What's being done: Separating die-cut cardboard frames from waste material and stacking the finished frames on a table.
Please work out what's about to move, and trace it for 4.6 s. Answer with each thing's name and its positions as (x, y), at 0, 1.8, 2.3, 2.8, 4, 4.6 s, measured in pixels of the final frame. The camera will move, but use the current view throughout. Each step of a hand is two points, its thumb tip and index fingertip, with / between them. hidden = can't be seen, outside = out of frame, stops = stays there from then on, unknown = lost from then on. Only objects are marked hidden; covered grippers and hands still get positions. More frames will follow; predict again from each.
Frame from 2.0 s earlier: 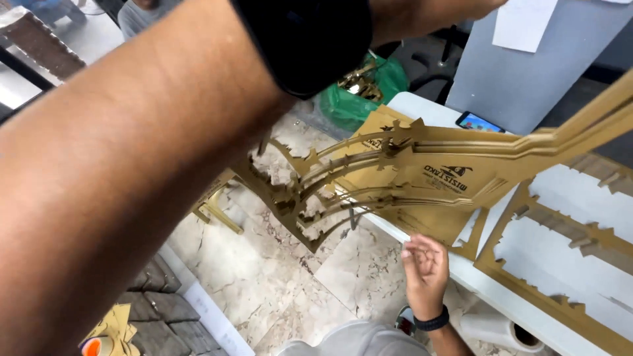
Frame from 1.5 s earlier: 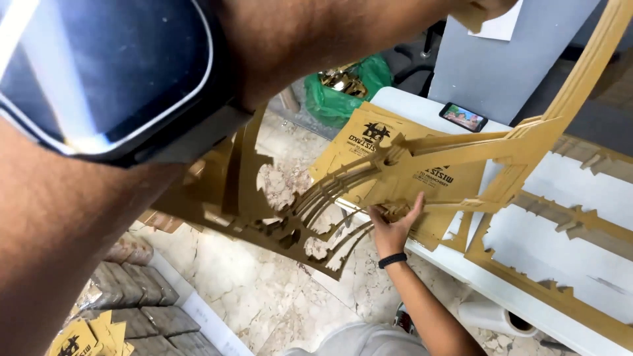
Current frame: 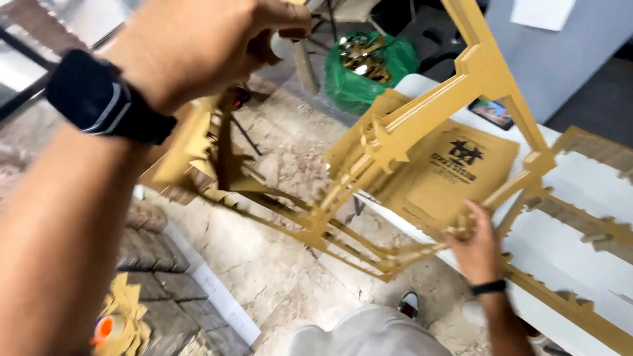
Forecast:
bunch of brown die-cut cardboard frames: (381, 143) (386, 235) (380, 242) (386, 257) (427, 283) (577, 244)
left hand: (258, 64)/(293, 43) (283, 258)/(274, 236) (282, 260)/(272, 240) (285, 262)/(294, 237) (327, 229)/(351, 209) (353, 93)/(393, 83)

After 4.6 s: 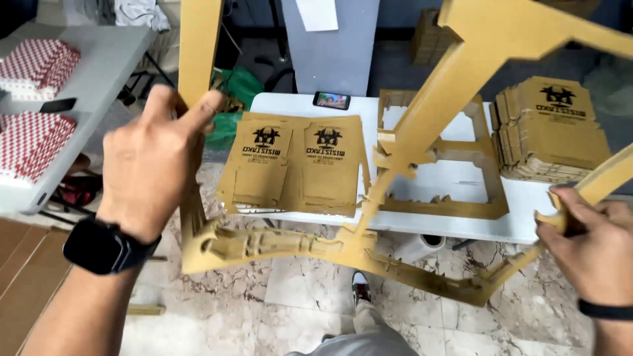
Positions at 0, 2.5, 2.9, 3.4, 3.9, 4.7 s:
bunch of brown die-cut cardboard frames: (398, 153) (431, 139) (450, 118) (452, 125) (443, 135) (444, 141)
right hand: (542, 225)/(557, 191) (443, 191)/(453, 190) (440, 194)/(451, 193) (438, 198)/(451, 196) (436, 198)/(449, 197) (438, 193)/(455, 192)

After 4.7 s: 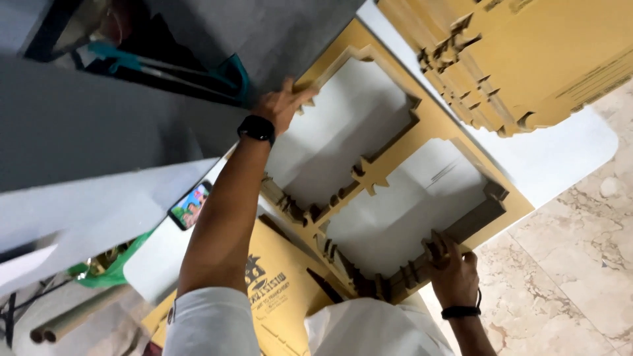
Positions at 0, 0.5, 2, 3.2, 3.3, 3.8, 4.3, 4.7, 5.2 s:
bunch of brown die-cut cardboard frames: (374, 178) (368, 184) (367, 179) (363, 186) (365, 187) (366, 187) (366, 184) (367, 186) (366, 194)
left hand: (281, 107)/(316, 91) (254, 290)/(247, 277) (431, 278)/(428, 277) (373, 288)/(357, 288) (352, 284)/(333, 286) (338, 280)/(333, 281) (339, 276)/(330, 275) (342, 277)/(331, 275) (345, 294)/(334, 284)
right hand: (427, 262)/(443, 233) (415, 272)/(456, 238) (455, 253)/(454, 232) (447, 257)/(446, 240) (447, 258)/(445, 240) (445, 261)/(448, 245) (449, 259)/(449, 244) (446, 260)/(449, 246) (443, 264)/(450, 251)

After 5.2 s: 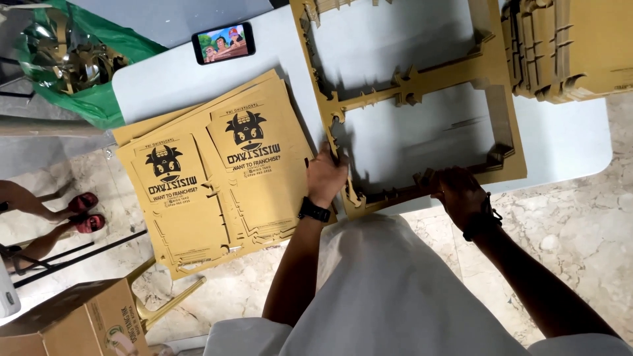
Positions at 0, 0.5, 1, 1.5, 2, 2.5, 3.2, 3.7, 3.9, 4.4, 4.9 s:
left hand: (348, 160)/(338, 154) (337, 162)/(319, 155) (346, 164)/(339, 171) (341, 163)/(334, 160) (347, 168)/(332, 166) (359, 178)/(337, 153) (369, 205)/(367, 200) (351, 113)/(351, 105) (352, 105)/(351, 102) (351, 98)/(349, 99) (349, 95)/(350, 92)
right hand: (428, 193)/(441, 184) (431, 194)/(440, 180) (430, 195)/(439, 178) (432, 195)/(439, 176) (433, 197)/(440, 175) (438, 194)/(440, 177) (444, 191)/(448, 185) (447, 185)/(445, 181) (446, 184)/(445, 179) (468, 119)/(461, 93) outside

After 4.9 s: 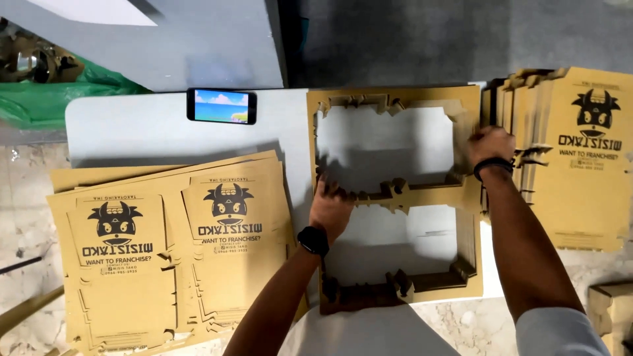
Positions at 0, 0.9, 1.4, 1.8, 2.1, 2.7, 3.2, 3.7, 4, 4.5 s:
left hand: (350, 202)/(351, 200) (341, 107)/(346, 84) (347, 99)/(351, 88) (352, 92)/(358, 86) (358, 99)/(365, 91) (360, 96)/(364, 96) (364, 103)/(364, 98) (327, 103)/(339, 93) (330, 105)/(338, 98) (346, 131)/(346, 96)

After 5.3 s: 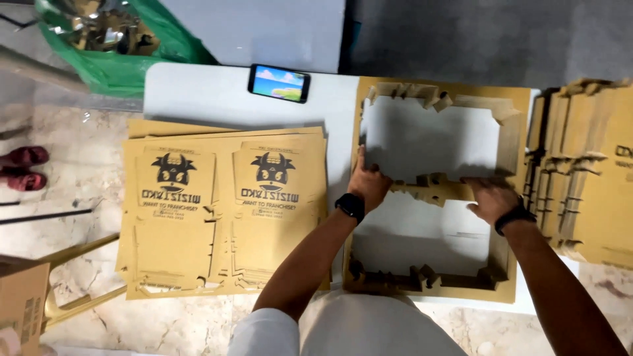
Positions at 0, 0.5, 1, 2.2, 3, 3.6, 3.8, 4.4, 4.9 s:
brown die-cut cardboard frame: (223, 212) (223, 212) (223, 212) (219, 216) (226, 211) (215, 222) (214, 232) (184, 235) (217, 225)
left hand: (382, 187)/(385, 187) (364, 216)/(364, 192) (200, 290)/(199, 276) (118, 223)/(127, 200) (126, 238)/(136, 211) (85, 266)/(103, 239) (76, 283)/(95, 252) outside (94, 253)/(107, 232)
right hand: (468, 205)/(464, 178) (475, 214)/(466, 168) (385, 236)/(386, 223) (265, 276)/(266, 260) (311, 221)/(301, 185) (312, 242)/(306, 214) (321, 257)/(315, 228) (321, 260)/(308, 219) (297, 219)/(292, 194)

